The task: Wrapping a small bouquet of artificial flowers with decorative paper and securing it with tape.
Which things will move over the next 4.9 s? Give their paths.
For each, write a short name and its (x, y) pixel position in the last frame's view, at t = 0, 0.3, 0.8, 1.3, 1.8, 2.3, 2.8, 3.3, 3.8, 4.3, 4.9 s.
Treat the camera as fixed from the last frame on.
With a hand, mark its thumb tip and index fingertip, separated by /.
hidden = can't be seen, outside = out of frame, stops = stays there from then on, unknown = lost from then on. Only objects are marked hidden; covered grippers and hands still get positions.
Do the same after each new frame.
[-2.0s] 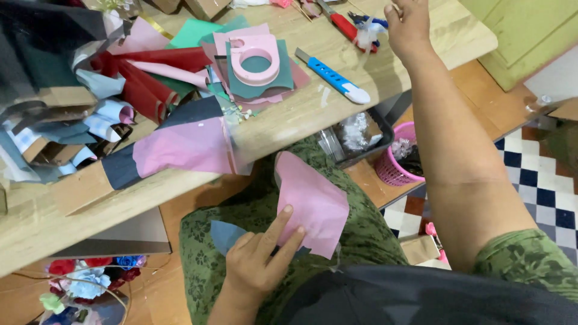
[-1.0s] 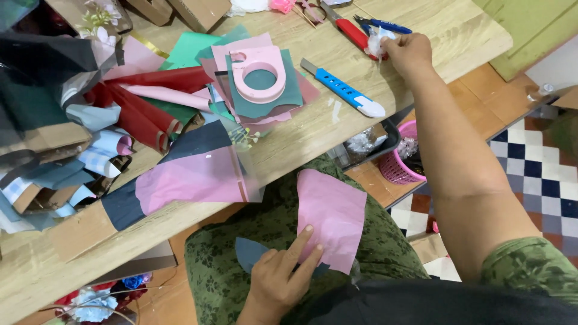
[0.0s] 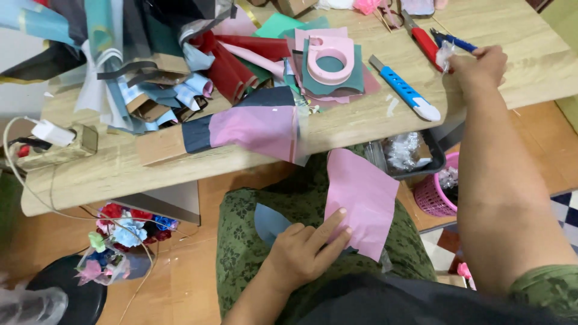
pink wrapping paper sheet: (359, 203) (350, 204) (340, 207) (329, 170) (358, 175) (378, 241) (373, 191) (344, 195) (338, 192) (371, 226) (369, 236)
blue-gray wrapping paper sheet: (273, 224) (261, 231) (254, 234) (239, 234) (263, 238) (342, 284) (335, 293) stops
clear tape strip: hidden hidden hidden hidden hidden (378, 229) (355, 257) (357, 238) (364, 216) (390, 180) (461, 80)
left hand: (344, 235)/(345, 234) (331, 239)/(333, 234) (324, 242)/(328, 235) (300, 227)/(327, 212) (330, 223)/(329, 206) (344, 234)/(346, 241) (337, 233)/(337, 252) (326, 232)/(331, 256) (334, 231)/(337, 255) (347, 241)/(336, 266) (339, 257)/(331, 273)
right hand: (453, 61)/(477, 55) (466, 49)/(454, 56) (468, 58)/(474, 50) (356, 251)/(354, 188) (374, 223)/(373, 216) (380, 215)/(381, 206) (358, 252)/(354, 244) (358, 241)/(359, 233) (366, 218)/(365, 213) (402, 169)/(400, 168) (471, 63)/(474, 65)

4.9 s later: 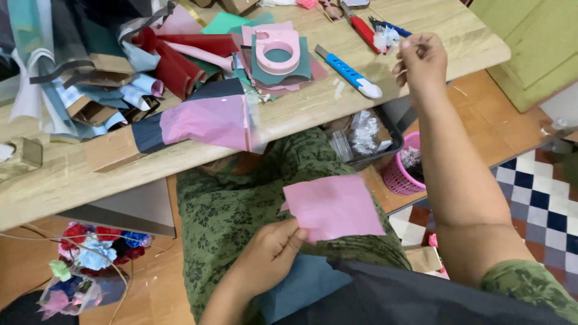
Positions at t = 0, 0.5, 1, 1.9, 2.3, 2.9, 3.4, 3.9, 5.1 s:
pink wrapping paper sheet: (332, 208) (311, 191) (293, 166) (301, 174) (306, 180) (303, 180) (231, 56) (283, 48) (270, 62)
blue-gray wrapping paper sheet: (303, 283) (303, 283) (303, 283) (270, 251) (273, 239) (259, 260) (266, 155) (238, 135) (269, 169)
clear tape strip: (400, 59) (387, 39) (380, 42) hidden hidden hidden hidden hidden hidden
left hand: (306, 231)/(302, 249) (298, 213)/(297, 235) (286, 191)/(307, 192) (241, 209)/(233, 189) (256, 197)/(263, 197) (256, 185)/(274, 197) (225, 104)/(233, 125) (282, 95)/(282, 61) (217, 129)/(246, 120)
right hand: (406, 42)/(409, 43) (399, 35)/(397, 30) (388, 58)/(385, 40) (346, 139)/(341, 127) (349, 135)/(346, 122) (321, 135)/(309, 111) (302, 70)/(299, 64) (308, 39)/(307, 28) (305, 195)/(293, 136)

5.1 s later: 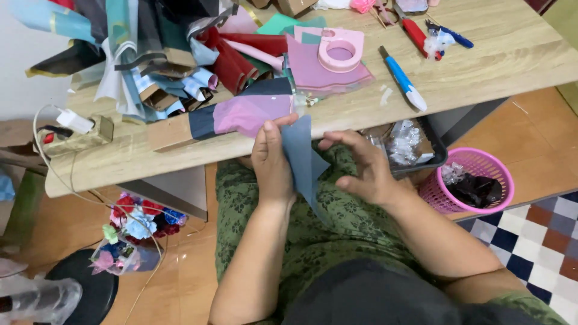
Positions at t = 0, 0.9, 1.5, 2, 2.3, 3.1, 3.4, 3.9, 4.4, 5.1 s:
blue-gray wrapping paper sheet: (303, 162) (361, 147) (342, 147) (343, 143) (329, 161) (263, 37) (318, 40) (312, 69) (326, 83) (326, 83)
wrapped bouquet of purple and red roses: (228, 117) (228, 117) (228, 117) (228, 117) (228, 117) (228, 117) (228, 117) (228, 117) (235, 123) (238, 135)
pink tape dispenser: (340, 50) (340, 50) (340, 50) (340, 50) (340, 50) (339, 37) (357, 25) (331, 47) (336, 59) (336, 59)
left hand: (263, 122)/(288, 116) (349, 195)/(312, 126) (313, 171)/(313, 139) (322, 171)/(324, 147) (311, 167)/(312, 148) (232, 54)/(236, 50) (312, 86)/(327, 57) (352, 117)/(345, 91) (212, 152)/(203, 107) (262, 206)/(254, 165)
right hand: (333, 189)/(329, 135) (383, 142)/(391, 146) (401, 145)/(389, 117) (364, 159)/(378, 118) (354, 163)/(350, 137) (345, 66)/(346, 45) (338, 71)/(340, 62) (338, 82)/(332, 72) (354, 74)/(353, 66) (368, 143)/(375, 130)

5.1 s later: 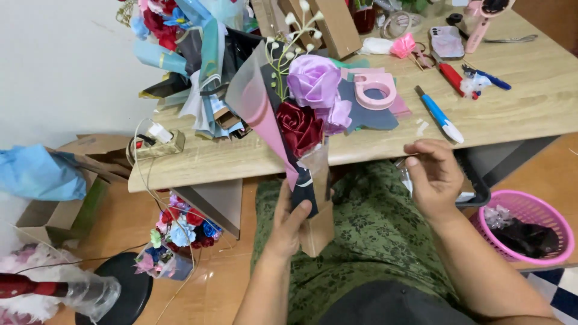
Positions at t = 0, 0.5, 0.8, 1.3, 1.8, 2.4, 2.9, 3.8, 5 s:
wrapped bouquet of purple and red roses: (298, 140) (326, 146) (351, 135) (389, 140) (360, 157) (374, 152) (365, 151) (332, 166) (313, 167)
blue and white utility knife: (439, 115) (439, 115) (439, 115) (439, 115) (439, 115) (439, 115) (439, 115) (434, 110) (376, 214)
left hand: (310, 202)/(305, 169) (325, 200)/(347, 175) (360, 205)/(328, 167) (387, 219)/(352, 185) (372, 214)/(345, 177) (390, 229)/(359, 173) (383, 227)/(340, 175) (286, 202)/(350, 173) (310, 217)/(320, 178)
right hand: (407, 158)/(414, 146) (383, 196)/(386, 170) (378, 203)/(377, 170) (386, 194)/(401, 166) (381, 191)/(400, 164) (388, 200)/(394, 175) (390, 199)/(404, 169) (439, 126)/(447, 107) (389, 230)/(381, 210)

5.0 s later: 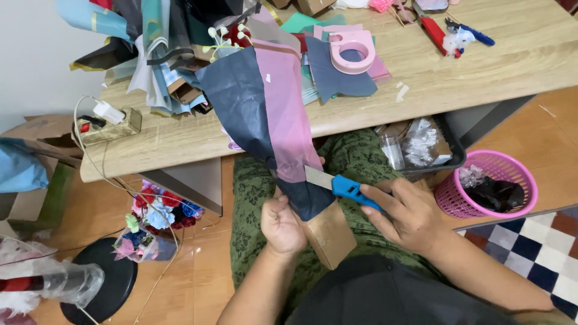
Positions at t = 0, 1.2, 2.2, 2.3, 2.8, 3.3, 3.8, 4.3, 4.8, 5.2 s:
wrapped bouquet of purple and red roses: (284, 144) (287, 148) (287, 154) (287, 154) (285, 154) (299, 158) (288, 149) (301, 151) (302, 154) (311, 148)
blue and white utility knife: (354, 190) (356, 192) (354, 184) (356, 183) (347, 179) (470, 80) (399, 70) (412, 73) stops
long clear tape strip: hidden hidden hidden hidden hidden hidden hidden (332, 176) (334, 182) (351, 163)
left hand: (285, 199)/(294, 155) (288, 205)/(298, 160) (293, 192)/(300, 156) (303, 194)/(298, 162) (302, 192)/(292, 159) (310, 191)/(313, 172) (292, 188)/(316, 164) (321, 197)/(307, 158) (332, 195)/(309, 165) (314, 185)/(308, 167)
right hand: (367, 207)/(359, 187) (366, 207)/(359, 187) (371, 200)/(364, 184) (371, 199)/(365, 184) (364, 196)/(355, 178) (461, 110)/(479, 87) (400, 83)/(407, 68) (339, 179)/(339, 161) (342, 171)/(338, 174) (363, 154)/(363, 160)

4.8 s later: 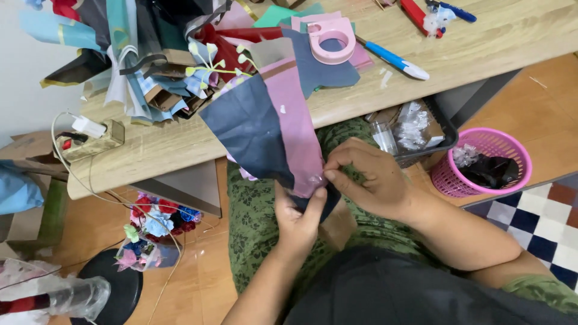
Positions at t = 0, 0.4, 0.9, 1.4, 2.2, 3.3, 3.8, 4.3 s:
wrapped bouquet of purple and red roses: (287, 152) (295, 145) (292, 154) (276, 155) (289, 158) (268, 153) (281, 159) (295, 152)
long clear tape strip: (319, 179) (336, 157) (332, 152) (336, 148) (353, 164) (359, 172) (353, 181) (338, 181)
left hand: (321, 190)/(295, 162) (302, 182)/(295, 164) (281, 190)/(307, 173) (275, 197)/(306, 157) (296, 193)/(302, 171) (287, 204)/(273, 165) (330, 204)/(279, 161) (336, 194)/(278, 155)
right hand: (326, 167)/(322, 170) (347, 147)/(347, 153) (354, 136)/(350, 139) (372, 120)/(371, 123) (403, 155)/(399, 155) (366, 206)/(360, 147) (333, 185)/(329, 183) (337, 173)/(336, 174)

